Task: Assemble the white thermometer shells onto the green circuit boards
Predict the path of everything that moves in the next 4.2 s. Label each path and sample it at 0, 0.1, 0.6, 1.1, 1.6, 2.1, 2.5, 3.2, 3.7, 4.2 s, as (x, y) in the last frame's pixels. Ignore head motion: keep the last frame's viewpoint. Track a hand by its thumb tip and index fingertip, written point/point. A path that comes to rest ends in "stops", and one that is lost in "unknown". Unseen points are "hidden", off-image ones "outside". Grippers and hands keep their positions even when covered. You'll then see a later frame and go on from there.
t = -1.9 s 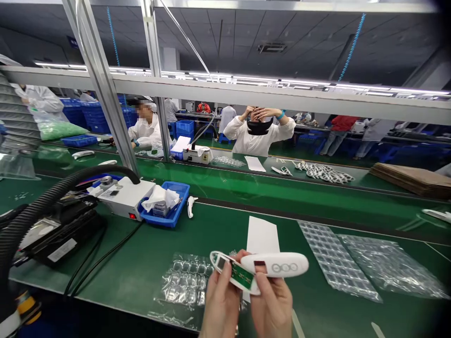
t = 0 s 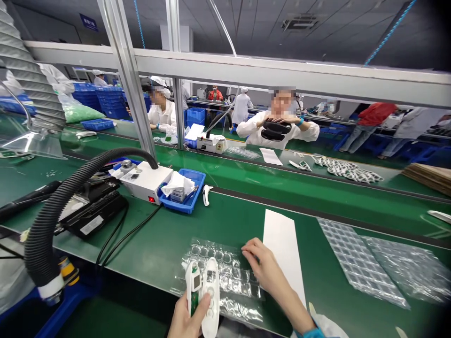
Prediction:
white thermometer body with green circuit board: (194, 285) (191, 286) (185, 289) (188, 294) (194, 294) (193, 296) (181, 305) outside (60, 335) outside
white thermometer front shell with buttons: (210, 296) (208, 296) (202, 296) (207, 300) (213, 300) (212, 303) (200, 313) outside (77, 318) (47, 336)
left hand: (206, 287)/(205, 285) (207, 287)/(205, 285) (201, 289)/(200, 279) (207, 294)/(207, 293) (214, 294)/(210, 301) (212, 296)/(211, 297) (201, 307)/(201, 295) outside (41, 322)/(80, 316) outside/(56, 327)
right hand: (245, 250)/(240, 254) (237, 250)/(234, 259) (234, 252)/(231, 259) (219, 266)/(220, 277) (221, 270)/(222, 280) (220, 278)/(225, 285) (208, 284)/(212, 291) (43, 323)/outside (78, 297)/(77, 316) (52, 313)/(52, 328)

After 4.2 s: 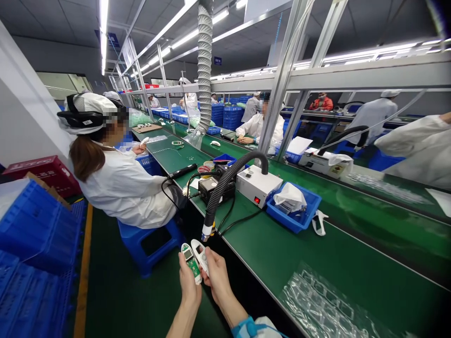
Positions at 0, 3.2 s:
white thermometer body with green circuit board: (191, 264) (254, 285)
white thermometer front shell with buttons: (201, 257) (277, 299)
white wiping cloth: (290, 196) (321, 217)
left hand: (185, 252)/(197, 255) (279, 296)/(268, 305)
right hand: (207, 246)/(199, 254) (324, 196)/(327, 209)

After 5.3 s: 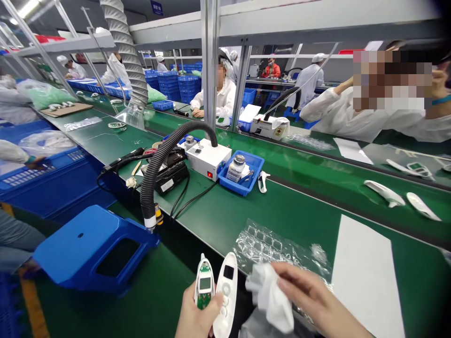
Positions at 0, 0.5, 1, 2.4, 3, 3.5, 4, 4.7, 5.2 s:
white thermometer body with green circuit board: (204, 284) (212, 274) (220, 264) (349, 286) (389, 293) outside outside (442, 309) outside
white thermometer front shell with buttons: (226, 294) (235, 283) (243, 272) (410, 303) (428, 308) outside outside outside outside
white wiping cloth: (270, 295) (254, 169) (263, 194) (261, 178) stops
right hand: (278, 277)/(263, 273) (264, 166)/(258, 156) (283, 199)/(275, 198) (341, 295)/(323, 275) (318, 296)/(306, 274) outside/(372, 308) (435, 303)/(403, 289) (423, 274)/(420, 279) (413, 296)/(422, 314)

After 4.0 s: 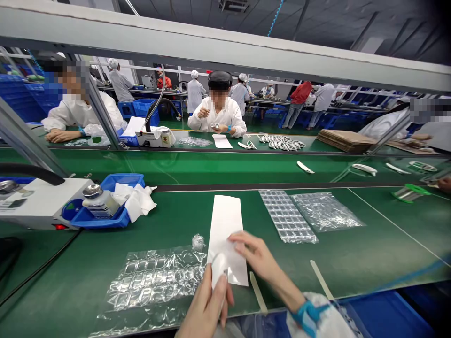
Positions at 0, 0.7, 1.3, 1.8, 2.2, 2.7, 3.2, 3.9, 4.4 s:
white thermometer body with green circuit board: (217, 277) (222, 256) (212, 271) (212, 277) (212, 277) (208, 273) (191, 252) (164, 167) (164, 167)
white thermometer front shell with buttons: (221, 275) (226, 256) (215, 271) (215, 276) (215, 276) (210, 274) (193, 253) (163, 166) (163, 166)
white thermometer body with green circuit board: hidden hidden hidden hidden hidden hidden hidden (161, 200) (190, 213)
left hand: (224, 269)/(229, 267) (229, 249)/(231, 252) (209, 247)/(227, 274) (206, 251)/(228, 276) (206, 253)/(227, 280) (207, 260)/(214, 265) (189, 245)/(194, 243) (166, 193)/(164, 187) (189, 217)/(190, 216)
right hand: (235, 244)/(228, 243) (244, 219)/(244, 223) (220, 252)/(224, 262) (220, 253)/(223, 262) (220, 252)/(223, 262) (211, 258)/(208, 244) (189, 251)/(189, 244) (216, 179)/(216, 176) (193, 204)/(194, 207)

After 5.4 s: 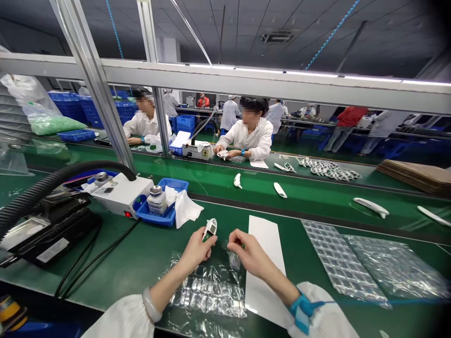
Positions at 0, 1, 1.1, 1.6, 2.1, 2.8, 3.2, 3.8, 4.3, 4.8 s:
white thermometer body with green circuit board: (209, 232) (167, 251) (168, 258) (149, 323) (137, 328) (143, 336) (144, 334) outside outside outside
white thermometer front shell with buttons: (280, 190) (236, 186) (214, 219) outside outside outside outside outside outside outside
left hand: (219, 234)/(214, 237) (182, 249)/(179, 258) (184, 255)/(183, 264) (168, 323)/(170, 326) (157, 325)/(157, 314) (164, 335)/(162, 335) (165, 332)/(164, 332) outside outside outside
right hand: (230, 246)/(231, 252) (247, 188)/(243, 190) (229, 208)/(225, 209) (203, 260)/(202, 268) (203, 268)/(202, 277) (177, 299)/(174, 310) (176, 297)/(175, 309) (160, 316)/(167, 316) outside (21, 337)/outside

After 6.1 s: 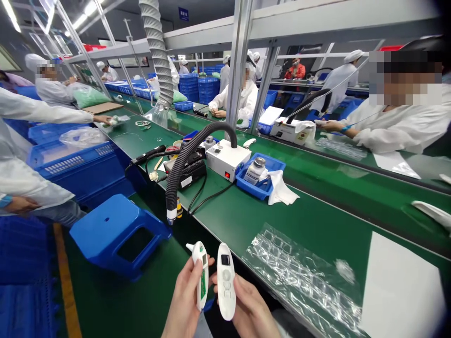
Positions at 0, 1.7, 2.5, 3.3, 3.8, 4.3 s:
white thermometer body with green circuit board: (201, 274) hidden (384, 294) (391, 308) (389, 311) (365, 292)
white thermometer front shell with buttons: (225, 281) hidden (392, 297) (398, 312) (396, 314) (372, 296)
right hand: (234, 278)/(218, 273) (401, 270)/(392, 267) (399, 270)/(394, 273) (428, 297)/(421, 309) (419, 293)/(410, 302) (411, 286)/(392, 274)

